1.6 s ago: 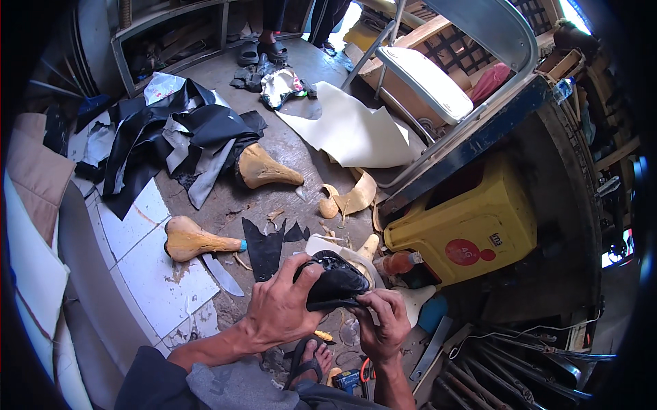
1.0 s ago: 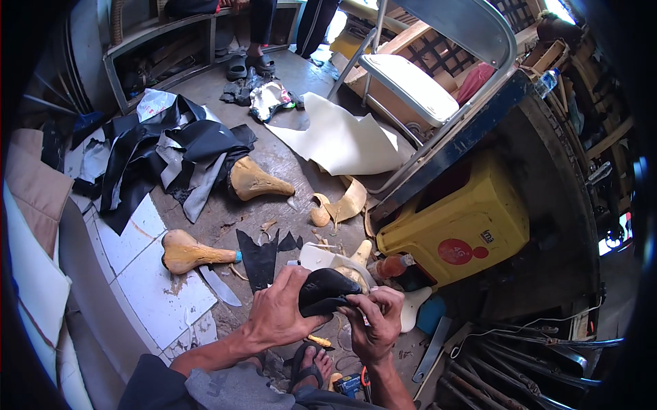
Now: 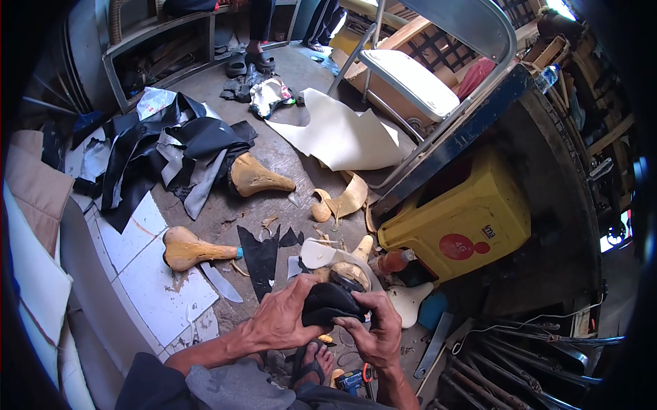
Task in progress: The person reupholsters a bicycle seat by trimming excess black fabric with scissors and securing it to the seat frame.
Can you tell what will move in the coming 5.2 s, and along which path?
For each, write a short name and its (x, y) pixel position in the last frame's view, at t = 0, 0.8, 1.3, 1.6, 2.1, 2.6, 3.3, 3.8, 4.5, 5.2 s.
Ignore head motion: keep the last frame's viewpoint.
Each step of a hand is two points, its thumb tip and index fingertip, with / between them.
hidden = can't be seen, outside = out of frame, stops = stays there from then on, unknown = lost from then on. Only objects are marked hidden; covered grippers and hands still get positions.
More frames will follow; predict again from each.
black bicycle seat: (332, 303) (304, 315) (280, 331) (283, 331) (282, 331) (284, 329) (283, 283) (282, 266) (278, 254) (278, 253)
orange-handled scissors: (368, 371) (368, 371) (368, 371) (368, 371) (368, 371) (368, 371) (374, 359) (340, 327) (317, 306) (329, 318)
left hand: (327, 328)/(319, 283) (303, 311)/(294, 293) (282, 339)/(282, 325) (281, 336)/(283, 324) (282, 339)/(279, 328) (285, 340)/(281, 327) (285, 314)/(289, 308) (288, 304)/(294, 296) (290, 296)/(296, 290) (288, 295)/(295, 286)
right hand: (337, 320)/(353, 295) (315, 317)/(324, 306) (290, 343)/(293, 333) (294, 339)/(297, 331) (295, 341)/(298, 332) (299, 343)/(301, 335) (374, 367)/(384, 360) (334, 354)/(344, 328) (311, 338)/(328, 318) (326, 340)/(336, 332)

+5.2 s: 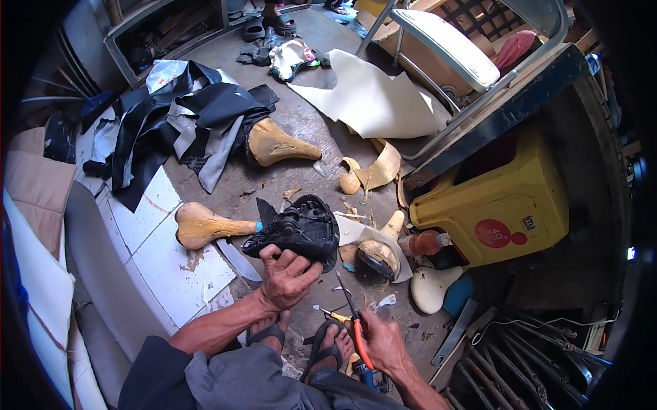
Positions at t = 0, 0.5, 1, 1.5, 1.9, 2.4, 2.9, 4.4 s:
black bicycle seat: (301, 232) (330, 246) (316, 267) (308, 288) (303, 288) (302, 287) (304, 289) (298, 289)
orange-handled scissors: (356, 321) (373, 306) (363, 316) (336, 327) (343, 327) (346, 317) (344, 309) (366, 318)
left hand: (311, 279)/(319, 270) (312, 278)/(322, 274) (307, 293)/(314, 284) (310, 303)/(312, 292) (310, 288)/(310, 284) (306, 284)/(307, 280) (305, 286)/(313, 282) (301, 267)/(305, 257)
right hand: (349, 329)/(360, 320) (367, 323)/(380, 298) (360, 327)/(363, 307) (324, 335)/(334, 316) (335, 339)/(342, 319) (346, 324)/(344, 309) (346, 315)/(341, 300) (364, 327)/(366, 312)

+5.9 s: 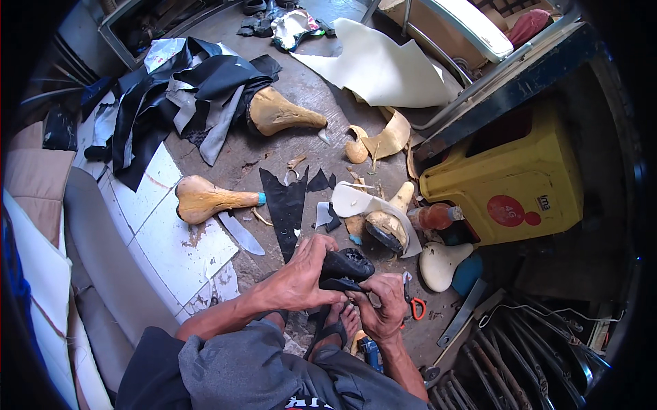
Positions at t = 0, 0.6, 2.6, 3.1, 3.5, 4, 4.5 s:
black bicycle seat: (340, 270) (343, 268) (322, 282) (325, 283) (330, 274) (334, 275) (319, 290)
left hand: (340, 298)/(332, 247) (342, 296)/(333, 256) (312, 258)/(319, 261) (328, 271)/(320, 266) (332, 276)/(322, 263) (337, 293)/(325, 267) (326, 295)/(316, 280)
right hand: (352, 294)/(363, 286) (354, 289)/(364, 285) (341, 298)/(352, 289) (343, 298)/(356, 288) (345, 294)/(358, 285) (346, 296)/(359, 290) (331, 303)/(345, 270)

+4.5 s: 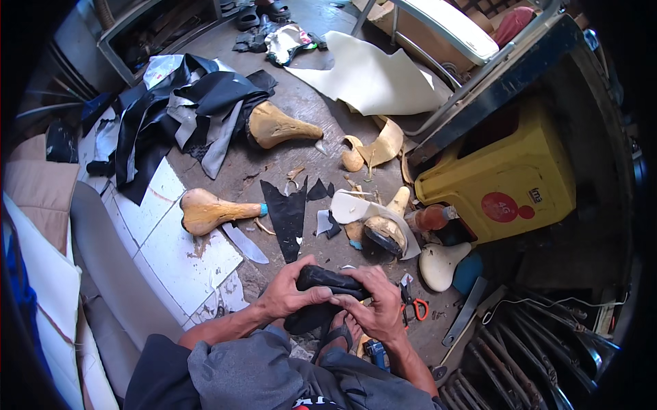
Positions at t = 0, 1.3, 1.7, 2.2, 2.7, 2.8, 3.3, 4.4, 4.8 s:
black bicycle seat: (324, 291) (336, 282) (337, 282) (339, 283) (336, 274) (337, 274) (337, 274) (341, 261) (341, 257)
left hand: (332, 295)/(321, 282) (337, 301)/(328, 271) (338, 299)/(330, 272) (335, 305)/(333, 283) (335, 296)/(327, 271) (335, 296)/(327, 272) (336, 292)/(328, 269) (341, 279)/(327, 257) (336, 277)/(323, 257)
right hand: (336, 303)/(349, 271) (348, 295)/(357, 281) (349, 293)/(361, 281) (347, 301)/(367, 265) (347, 294)/(363, 274) (348, 295)/(361, 277) (351, 293)/(359, 280) (356, 282)/(365, 269) (353, 279)/(363, 265)

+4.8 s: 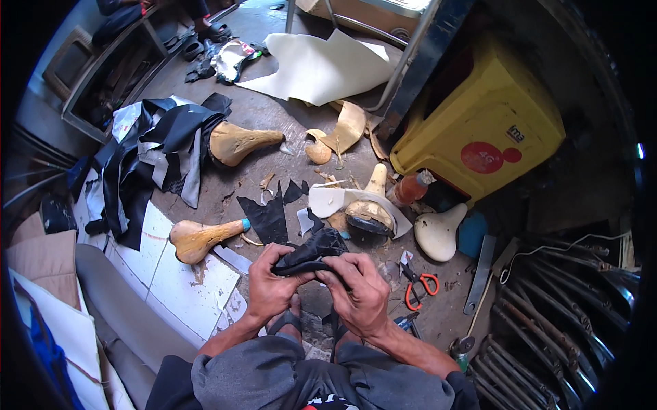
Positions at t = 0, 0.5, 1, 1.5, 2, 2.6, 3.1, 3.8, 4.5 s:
black bicycle seat: (312, 254) (314, 260) (312, 251) (319, 257) (315, 277) (313, 271) (315, 273) (324, 274) (325, 276)
left hand: (315, 274)/(298, 257) (319, 280)/(302, 260) (312, 270)/(294, 254) (318, 281)/(302, 259) (299, 290)/(297, 263) (295, 285)/(293, 261) (315, 294)/(301, 275) (330, 291)/(309, 270) (318, 262)/(332, 269)
right hand: (327, 274)/(331, 257) (326, 280)/(326, 264) (319, 273)/(330, 254) (323, 274)/(331, 254) (322, 311)/(320, 295) (315, 304)/(317, 290) (323, 290)/(338, 250) (334, 282)/(344, 250) (314, 314)/(336, 256)

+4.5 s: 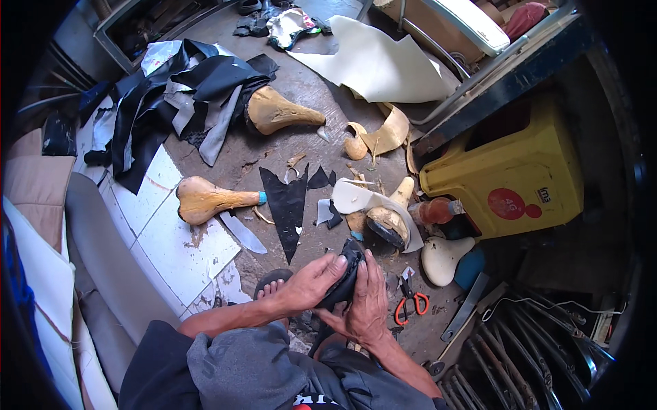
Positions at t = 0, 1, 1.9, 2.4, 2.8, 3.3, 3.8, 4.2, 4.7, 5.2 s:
black bicycle seat: (343, 275) (331, 275) (340, 267) (349, 256) (362, 264) (349, 284) (336, 295) (333, 297) (345, 276) (372, 260)
left hand: (341, 260)/(348, 269) (315, 258)/(337, 258) (348, 286)/(350, 261) (326, 236)/(336, 236) (331, 254)/(333, 240) (331, 297)/(345, 270) (344, 266)/(344, 260) (336, 263)/(342, 262) (345, 272)/(347, 250) (373, 271)/(356, 234)
right hand: (318, 309)/(364, 259) (313, 311)/(352, 258) (317, 312)/(354, 253) (382, 258)/(406, 242) (401, 249)/(403, 250) (377, 259)/(378, 263) (355, 278)/(354, 265) (351, 276)/(355, 277) (347, 281)/(358, 253) (373, 270)/(401, 248)

